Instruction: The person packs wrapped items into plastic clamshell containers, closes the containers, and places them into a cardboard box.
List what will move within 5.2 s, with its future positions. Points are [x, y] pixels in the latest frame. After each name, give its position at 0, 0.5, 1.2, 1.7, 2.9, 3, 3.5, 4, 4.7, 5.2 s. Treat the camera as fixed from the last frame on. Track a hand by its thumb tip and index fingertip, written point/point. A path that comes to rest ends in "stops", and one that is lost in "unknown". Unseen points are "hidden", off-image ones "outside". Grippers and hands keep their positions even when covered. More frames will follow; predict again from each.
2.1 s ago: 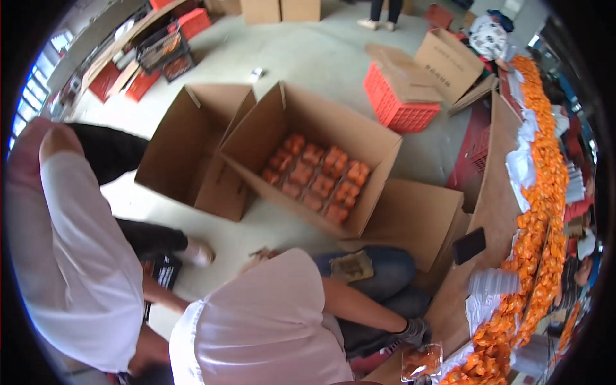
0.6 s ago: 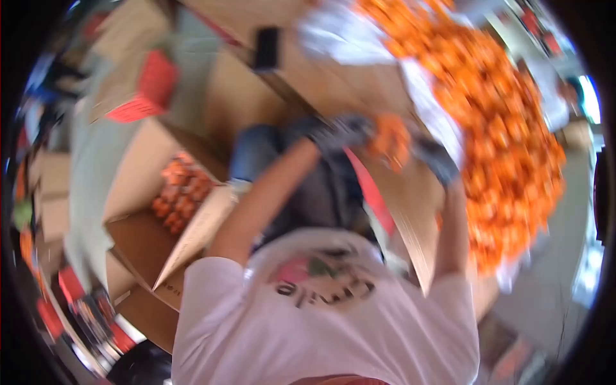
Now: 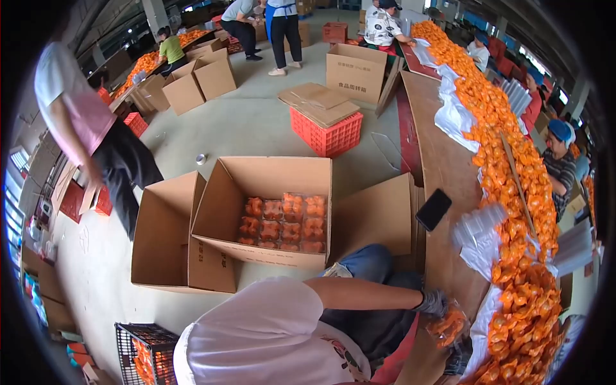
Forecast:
clear clamshell of orange wrapped items: [447, 325] [442, 330] [438, 329] [437, 323] [443, 307] [442, 308] [441, 308] [440, 309] [385, 230] [284, 232]
left hand: [442, 312]/[439, 314] [440, 318]/[439, 312] [432, 320]/[436, 317] [439, 311]/[439, 311] [450, 294]/[453, 297] [451, 296]/[453, 297] [454, 309]/[463, 303] [445, 322]/[458, 300] [366, 224]/[370, 207] [285, 238]/[286, 227]
right hand: [458, 337]/[463, 330] [456, 337]/[460, 330] [450, 343]/[452, 337] [449, 343]/[452, 337] [455, 326]/[468, 317] [454, 326]/[467, 317] [453, 330]/[455, 322] [451, 329]/[461, 327] [451, 284]/[453, 280] [451, 317]/[451, 315]

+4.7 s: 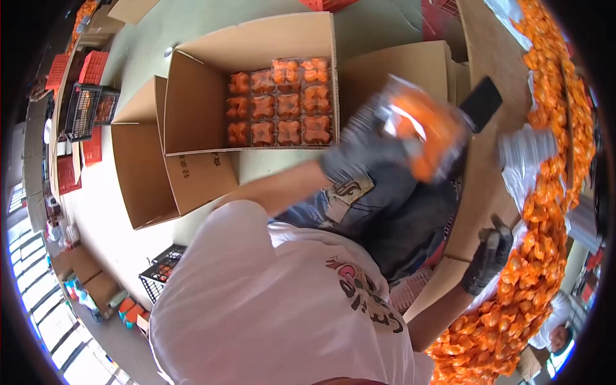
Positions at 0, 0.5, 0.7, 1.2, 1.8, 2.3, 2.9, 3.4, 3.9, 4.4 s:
clear clamshell of orange wrapped items: [424, 130] [283, 102] [285, 100] [288, 104] [293, 112] stops
clear plastic clamshell container: hidden hidden hidden hidden [521, 162] [515, 244] [475, 241] [473, 241] [471, 235] [484, 250]
orange wrapped item: hidden hidden hidden hidden hidden hidden [509, 269] [498, 256] [489, 230] [492, 238]
left hand: [405, 135]/[409, 98] [282, 115]/[281, 101] [282, 110]/[277, 104] [357, 51]/[357, 45] [529, 158]/[535, 140] [525, 209]/[519, 204] [499, 223]/[498, 218] [501, 218]/[503, 215] [501, 220]/[505, 209] [493, 246]/[497, 239]
right hand: [494, 233]/[497, 225] [477, 253]/[477, 248] [472, 257]/[472, 253] [482, 232]/[485, 231] [513, 175]/[518, 171] [492, 268]/[497, 267] [505, 267]/[514, 267] [503, 266]/[503, 249] [488, 242]/[498, 235] [503, 255]/[514, 246]

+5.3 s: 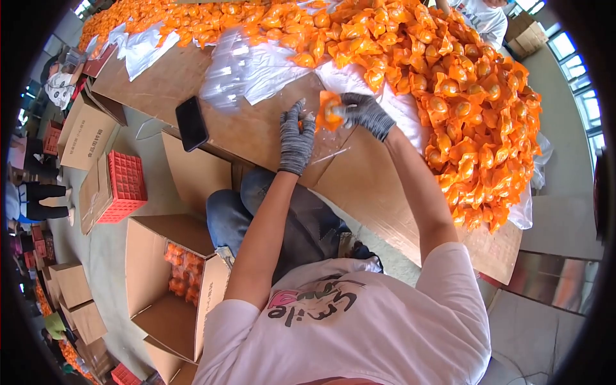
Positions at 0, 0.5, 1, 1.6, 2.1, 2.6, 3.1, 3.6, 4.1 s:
clear plastic clamshell container: [320, 135] [325, 133] [326, 127] [319, 123] [319, 123] [322, 121] [322, 118] [322, 120] [315, 116]
orange wrapped item: [301, 123] [307, 118] [304, 118] [304, 117] [313, 119] [309, 117] [306, 116] [306, 115] [301, 112]
orange wrapped item: [329, 111] [327, 112] [330, 111] [326, 110] [324, 108] [324, 105] [324, 103] [323, 104] [319, 100]
orange wrapped item: hidden hidden hidden [392, 75] [319, 144] [329, 135] [328, 134] [323, 138] [318, 135]
orange wrapped item: hidden hidden hidden hidden hidden hidden [365, 100] [334, 123] [327, 123]
left hand: [309, 116]/[303, 101] [318, 113]/[314, 105] [320, 110]/[314, 107] [319, 111]/[312, 106] [307, 103]/[310, 105] [323, 110]/[311, 103] [315, 112]/[309, 103] [313, 109]/[305, 100] [295, 108]/[270, 98]
right hand: [332, 113]/[333, 104] [331, 121]/[332, 106] [360, 71]/[360, 59] [384, 72]/[387, 71] [317, 154]/[321, 134] [353, 101]/[349, 88] [367, 98]/[366, 95] [334, 135]/[345, 115] [323, 136]/[339, 110]

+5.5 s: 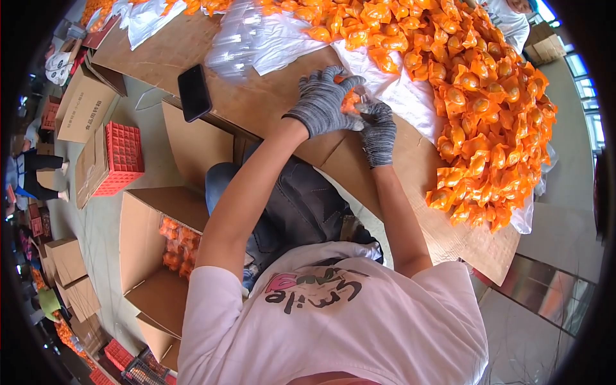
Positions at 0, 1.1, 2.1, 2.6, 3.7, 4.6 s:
clear plastic clamshell container: [346, 100] [348, 100] [350, 96] [351, 99] [342, 84] [340, 71]
left hand: [357, 123]/[356, 77] [348, 127]/[351, 80] [354, 120]/[349, 75] [355, 122]/[354, 77] [332, 98]/[337, 79] [333, 90]/[326, 64]
right hand: [348, 115]/[360, 100] [359, 87]/[357, 88] [365, 84]/[358, 85] [359, 90]/[357, 82] [347, 113]/[351, 97] [353, 94]/[352, 81]

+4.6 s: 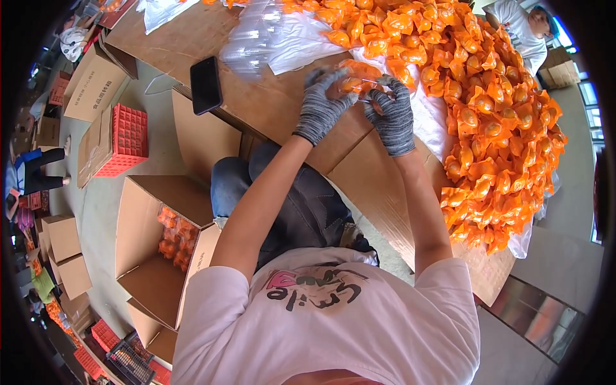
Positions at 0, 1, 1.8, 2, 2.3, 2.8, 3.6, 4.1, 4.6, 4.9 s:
clear plastic clamshell container: [357, 80] [341, 119] [166, 256] [183, 248] stops
clear plastic clamshell container: hidden hidden hidden hidden hidden hidden [256, 49] [324, 81] [325, 104] [326, 107]
orange wrapped item: hidden hidden hidden hidden hidden hidden hidden hidden [400, 64] [318, 100]
left hand: [348, 98]/[344, 70] [334, 112]/[341, 105] [197, 253]/[195, 250] [210, 254]/[204, 251] [205, 238]/[206, 238] [153, 166]/[145, 158] [247, 41]/[233, 29] [315, 55]/[314, 58] [304, 73]/[298, 68] [305, 74]/[301, 67]
right hand: [368, 104]/[369, 92] [362, 137]/[364, 129] [310, 160]/[312, 147] [318, 163]/[320, 150] [337, 169]/[329, 155] [313, 103]/[316, 97] [268, 65]/[260, 61] [335, 122]/[329, 115] [390, 71]/[395, 59] [328, 91]/[330, 88]

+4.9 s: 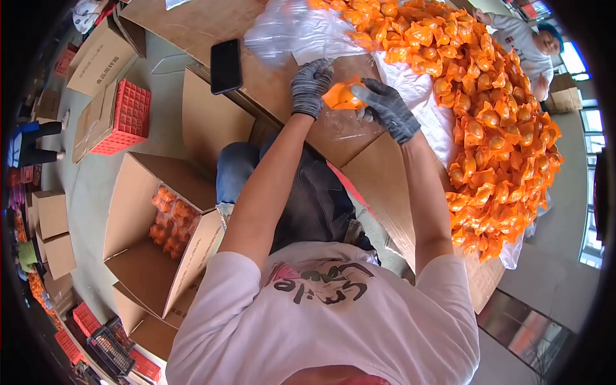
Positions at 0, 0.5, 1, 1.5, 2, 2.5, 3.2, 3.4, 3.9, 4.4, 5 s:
clear plastic clamshell container: [345, 104] [337, 107] [359, 109] [363, 107] [362, 109] [359, 109] [352, 102] [354, 102] [351, 103] [357, 102] [350, 99]
orange wrapped item: hidden hidden [406, 57] [386, 90] [369, 92] [368, 101] [361, 90] [363, 90] [362, 91] [361, 89] [353, 84]
orange wrapped item: hidden hidden hidden hidden hidden [396, 56] [350, 115] [345, 112] [348, 119] [348, 116] [342, 114]
orange wrapped item: hidden hidden hidden hidden hidden hidden hidden hidden [421, 54] [392, 105] [359, 99]
left hand: [329, 69]/[325, 62] [327, 70]/[323, 61] [351, 97]/[346, 87] [356, 93]/[357, 82] [358, 95]/[359, 81] [359, 95]/[356, 92] [346, 83]/[346, 81] [346, 80]/[346, 77] [348, 81]/[346, 81] [349, 78]/[347, 79] [345, 73]/[344, 73]
right hand: [356, 87]/[354, 85] [337, 109]/[335, 91] [417, 74]/[413, 60] [396, 86]/[390, 82] [368, 103]/[376, 92] [399, 69]/[393, 50] [344, 128]/[360, 111] [340, 124]/[353, 110] [416, 67]/[418, 52] [388, 109]/[395, 98] [348, 106]/[370, 75]

